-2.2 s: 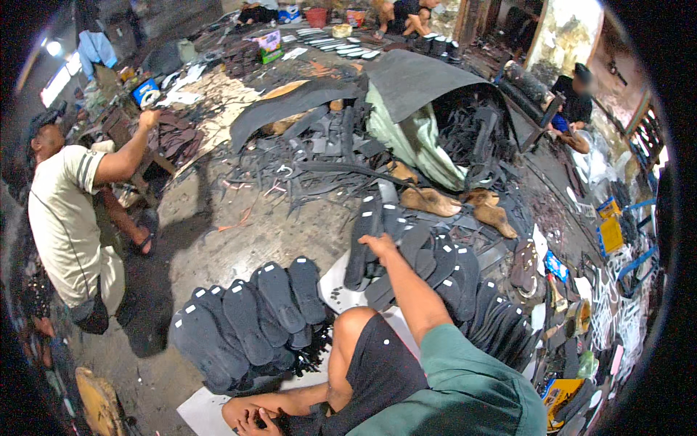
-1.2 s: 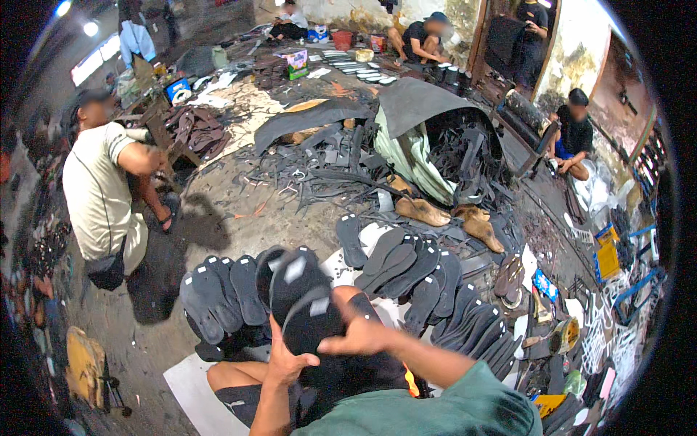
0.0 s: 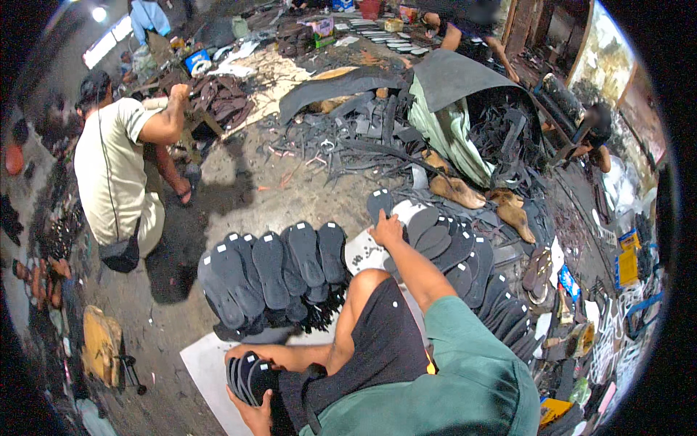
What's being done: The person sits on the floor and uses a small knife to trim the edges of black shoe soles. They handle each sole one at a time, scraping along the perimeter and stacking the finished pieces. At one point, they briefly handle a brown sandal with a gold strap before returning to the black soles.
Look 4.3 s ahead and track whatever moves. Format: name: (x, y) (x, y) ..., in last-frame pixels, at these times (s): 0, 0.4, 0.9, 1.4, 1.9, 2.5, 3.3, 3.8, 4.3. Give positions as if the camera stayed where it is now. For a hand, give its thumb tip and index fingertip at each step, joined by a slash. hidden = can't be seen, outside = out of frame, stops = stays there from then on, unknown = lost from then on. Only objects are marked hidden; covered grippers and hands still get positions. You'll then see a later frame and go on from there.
stack of black soles: (255, 381) (231, 377) (247, 354) (250, 408) (254, 419) (255, 416) (207, 363) (209, 374) (212, 377)
small trimming knife: hidden hidden hidden hidden hidden (444, 300) (270, 389) (277, 395) (292, 399)
left hand: (271, 392)/(225, 385) (223, 376)/(212, 371) (263, 365)/(226, 346) (266, 409)/(234, 412) (257, 413)/(233, 428) (270, 419)/(235, 421) (249, 394)/(228, 346) (262, 399)/(234, 355) (255, 403)/(238, 352)
right hand: (368, 230)/(382, 209) (374, 218)/(382, 200) (292, 401)/(272, 373) (436, 304)/(439, 299) (438, 324)/(442, 323) (448, 304)/(444, 303) (290, 395)/(265, 378) (303, 400)/(276, 384) (323, 405)/(290, 388)

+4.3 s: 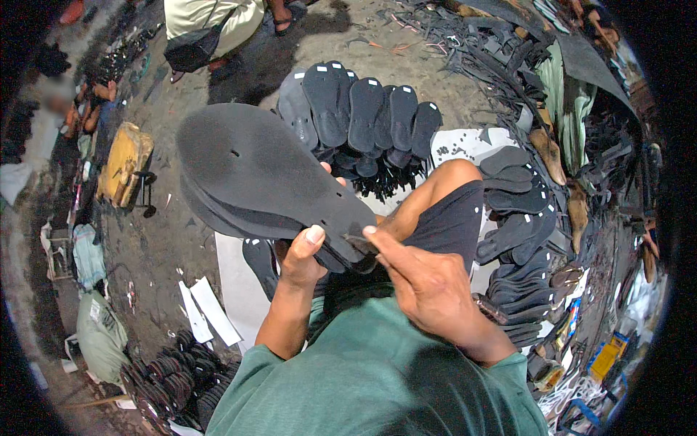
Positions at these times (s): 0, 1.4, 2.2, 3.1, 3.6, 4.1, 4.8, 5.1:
stack of black soles: (268, 183) (287, 133) (286, 153) (271, 161) (282, 154) (268, 115) (270, 139) (283, 139)
small trimming knife: (362, 244) (430, 190) (361, 220) (374, 203) (374, 197) (418, 171) (340, 201) (344, 202)
left hand: (315, 233)/(312, 166) (285, 130)/(308, 120) (310, 198)/(312, 131) (261, 201)/(292, 123) (295, 210)/(315, 133) (291, 117)/(278, 99) (249, 162)/(291, 112) (297, 179)/(312, 121)
right hand: (389, 268)/(373, 226) (431, 202)/(426, 181) (374, 232)/(366, 212) (388, 220)/(380, 188) (387, 216)/(378, 192) (422, 194)/(416, 168) (361, 218)/(351, 192) (360, 220)/(351, 193)

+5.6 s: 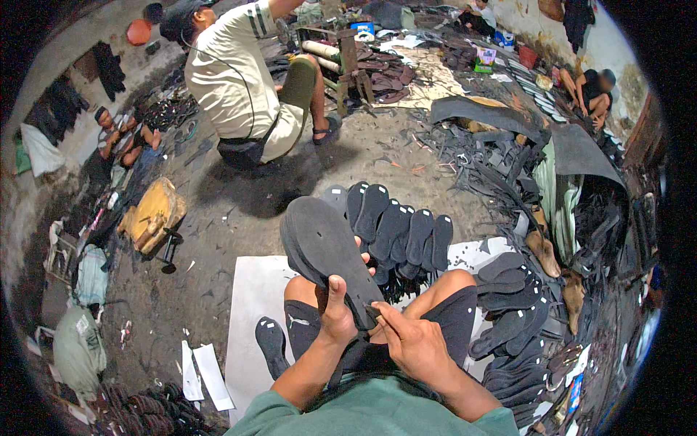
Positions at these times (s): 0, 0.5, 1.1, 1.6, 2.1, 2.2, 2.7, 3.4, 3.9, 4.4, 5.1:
stack of black soles: (328, 255) (320, 252) (323, 262) (316, 205) (332, 227) (337, 228) (357, 235) (333, 240) (337, 246) (336, 212) (332, 217)
small stack of black soles: (271, 343) (271, 343) (271, 343) (271, 343) (271, 343) (271, 343) (271, 343) (271, 343) (271, 343) (271, 343) (263, 332)
small trimming knife: (372, 312) (388, 293) (379, 303) (413, 280) (370, 285) (373, 286) (381, 295) (397, 284) (384, 297) (427, 278) (404, 274)
left hand: (334, 279)/(346, 240) (305, 276)/(334, 229) (316, 280)/(335, 240) (328, 207)/(308, 196) (318, 254)/(345, 215) (329, 261)/(350, 216) (358, 282)/(376, 236) (316, 270)/(349, 223) (332, 272)/(351, 231) (346, 216)/(325, 202) (277, 344)/(250, 333)
right hand: (382, 324)/(377, 305) (395, 306)/(393, 282) (387, 315)/(384, 295) (419, 292)/(417, 275) (379, 299)/(376, 279) (383, 299)/(380, 280) (390, 308)/(387, 288) (405, 299)/(404, 276) (395, 308)/(392, 287) (433, 287)/(429, 274) (408, 282)/(403, 267)

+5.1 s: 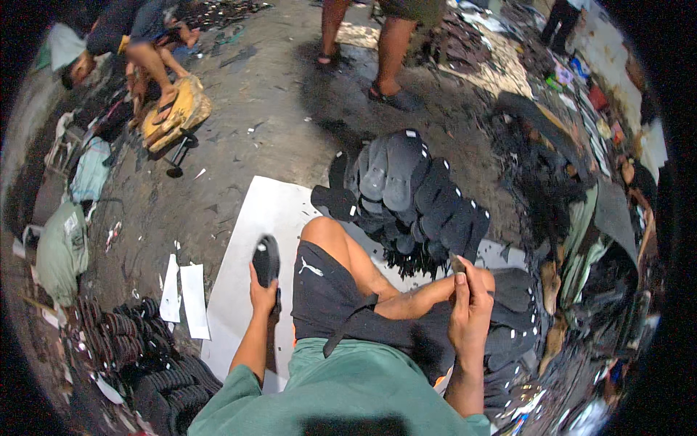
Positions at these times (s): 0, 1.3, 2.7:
small stack of black soles: (267, 267) (471, 262) (267, 270)
small trimming knife: (457, 265) (415, 302) (454, 281)
left hand: (275, 281)/(249, 261) (389, 261)/(402, 216) (267, 279)/(246, 260)
right hand: (459, 276)/(458, 256) (422, 317)/(424, 295) (459, 294)/(458, 275)

